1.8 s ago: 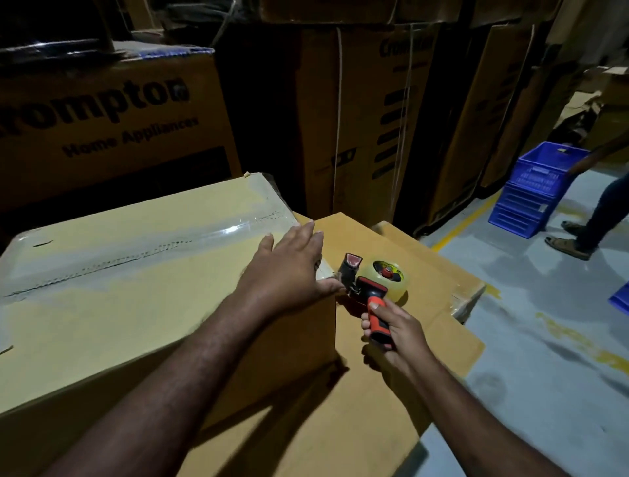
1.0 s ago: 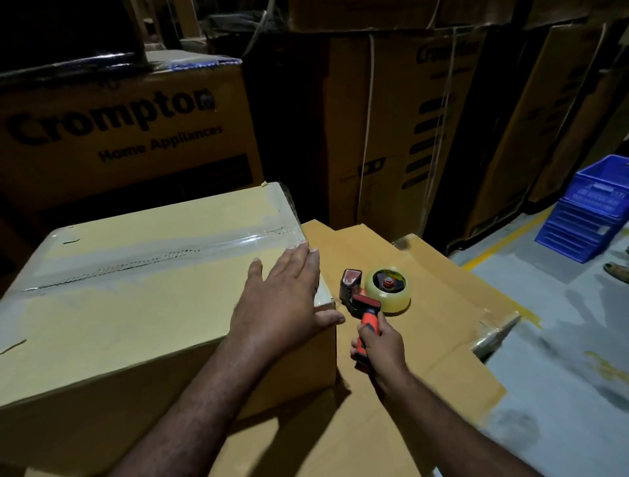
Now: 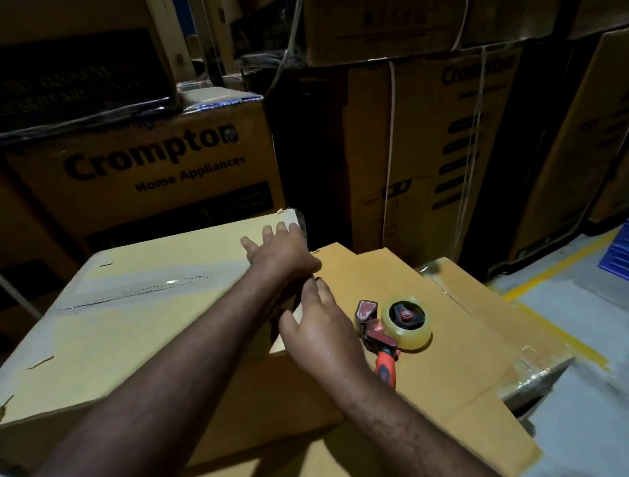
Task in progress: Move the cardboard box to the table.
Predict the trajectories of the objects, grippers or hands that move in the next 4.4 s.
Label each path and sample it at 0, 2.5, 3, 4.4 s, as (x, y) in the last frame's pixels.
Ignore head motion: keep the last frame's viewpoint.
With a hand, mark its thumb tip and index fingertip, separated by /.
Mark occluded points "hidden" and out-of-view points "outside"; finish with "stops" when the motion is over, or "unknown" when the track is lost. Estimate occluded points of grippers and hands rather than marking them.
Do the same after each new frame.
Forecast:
pale yellow cardboard box: (162, 329) (187, 326) (165, 326) (155, 396)
left hand: (316, 262)/(295, 231) (298, 212)/(294, 209) (312, 295)/(320, 278) (126, 469)/(11, 469)
right hand: (285, 308)/(305, 271) (306, 308)/(319, 284) (275, 349)/(301, 285) (259, 287)/(268, 264)

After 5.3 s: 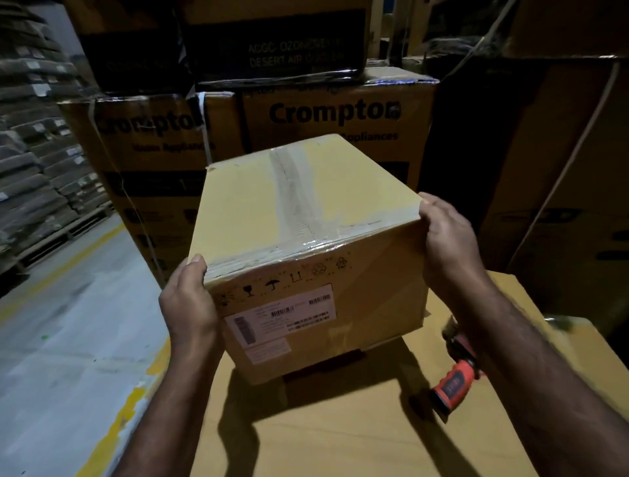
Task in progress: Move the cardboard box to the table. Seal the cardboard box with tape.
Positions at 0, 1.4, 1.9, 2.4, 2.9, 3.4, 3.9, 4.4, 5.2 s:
pale yellow cardboard box: (310, 251) outside outside outside (613, 347) stops
left hand: (199, 258)/(219, 260) outside outside/(627, 335) (620, 395)/(590, 370) outside/(612, 327) (489, 406)/(465, 387) outside unknown
right hand: (425, 203)/(419, 193) outside outside outside outside (527, 397)/(491, 376) outside unknown

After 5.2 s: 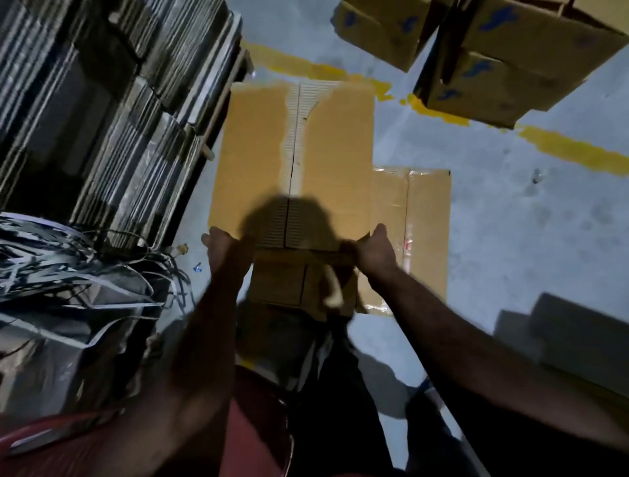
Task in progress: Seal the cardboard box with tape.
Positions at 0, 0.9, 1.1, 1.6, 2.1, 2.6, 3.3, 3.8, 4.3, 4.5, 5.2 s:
orange-brown cardboard box with torn seam: (293, 169) (441, 154) (613, 124) hidden hidden hidden hidden hidden outside stops
left hand: (252, 233)/(227, 240) (335, 46)/(293, 61) outside unknown
right hand: (335, 241)/(365, 237) (585, 140)/(614, 102) outside unknown

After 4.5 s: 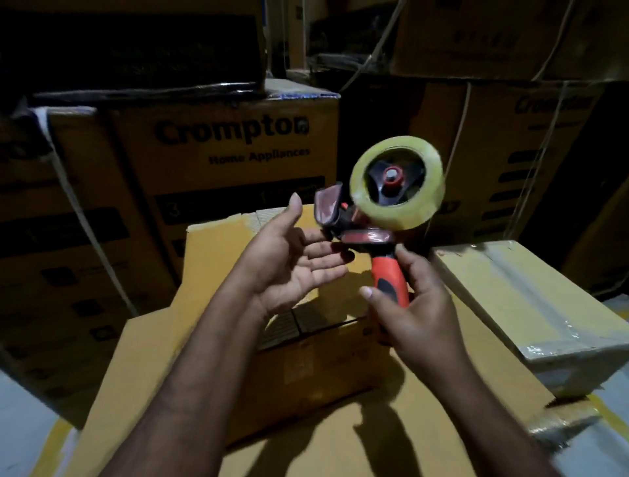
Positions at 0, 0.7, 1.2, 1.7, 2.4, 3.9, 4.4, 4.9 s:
red and black tape dispenser: (382, 226) (307, 226) (297, 215) (264, 204) (269, 204) (264, 228) (264, 229) (276, 253)
orange-brown cardboard box with torn seam: (280, 325) (280, 325) (280, 325) (280, 325) (287, 302) (295, 319) (287, 317) (283, 320)
left hand: (304, 204)/(341, 245) (270, 235)/(287, 253) (262, 239)/(263, 246) (246, 207)/(245, 214) (257, 210)/(258, 211) (262, 215)/(257, 228) (279, 235)/(283, 220) (278, 233)/(283, 223)
right hand: (365, 287)/(396, 240) (322, 312)/(332, 264) (307, 289)/(316, 242) (276, 259)/(280, 217) (270, 246)/(281, 215) (274, 267)/(276, 226) (279, 270)/(278, 230) (290, 304)/(289, 255)

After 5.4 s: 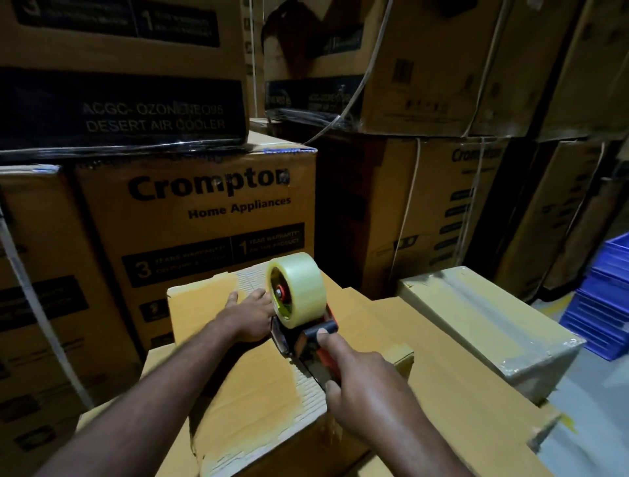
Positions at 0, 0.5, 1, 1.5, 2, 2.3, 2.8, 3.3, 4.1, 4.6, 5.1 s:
red and black tape dispenser: (302, 317) (331, 354) (338, 358) (355, 366) (389, 399) (395, 421) (417, 452) (419, 469) (386, 458) (390, 454) (395, 469)
orange-brown cardboard box with torn seam: (270, 374) (280, 395) (285, 418) (325, 425) (329, 433) (324, 434) (325, 436) (322, 436) (321, 433) (325, 437) (322, 443)
left hand: (282, 316)/(287, 297) (293, 315)/(289, 294) (304, 418)/(297, 353) (337, 429)/(300, 352) (327, 426)/(318, 372) (320, 418)/(319, 374) (319, 420)/(329, 384) (319, 425)/(330, 386) (319, 438)/(322, 401) (330, 449)/(326, 393) (332, 455)/(327, 393)
right hand: (329, 371)/(317, 322) (367, 422)/(358, 352) (368, 430)/(361, 366) (389, 438)/(373, 385) outside/(413, 422) outside/(426, 437) outside/(448, 467) outside outside outside outside

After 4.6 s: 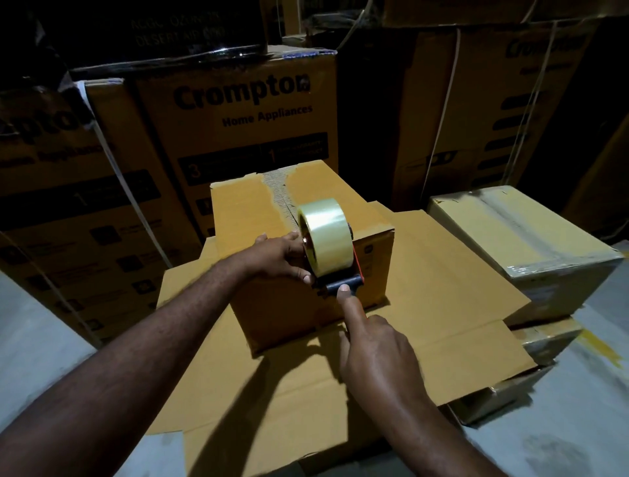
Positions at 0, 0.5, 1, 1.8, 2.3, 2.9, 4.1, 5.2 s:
red and black tape dispenser: (330, 258) (333, 267) (331, 266) (344, 174) (359, 173) (381, 168) (370, 188) (373, 193)
orange-brown cardboard box with torn seam: (293, 252) (292, 254) (277, 249) (296, 249) (303, 245) (314, 248) (330, 246) (321, 227)
left hand: (310, 278)/(316, 250) (311, 282)/(316, 250) (312, 281)/(324, 244) (310, 263)/(320, 256) (290, 267)/(309, 229) (334, 215)/(327, 200) (363, 170)/(353, 166) (326, 258)/(321, 252)
right hand: (340, 322)/(349, 275) (346, 332)/(352, 282) (342, 328)/(350, 278) (339, 227)/(364, 180) (358, 188)/(371, 168) (406, 192)/(392, 171) (342, 224)/(371, 196) (350, 220)/(382, 196)

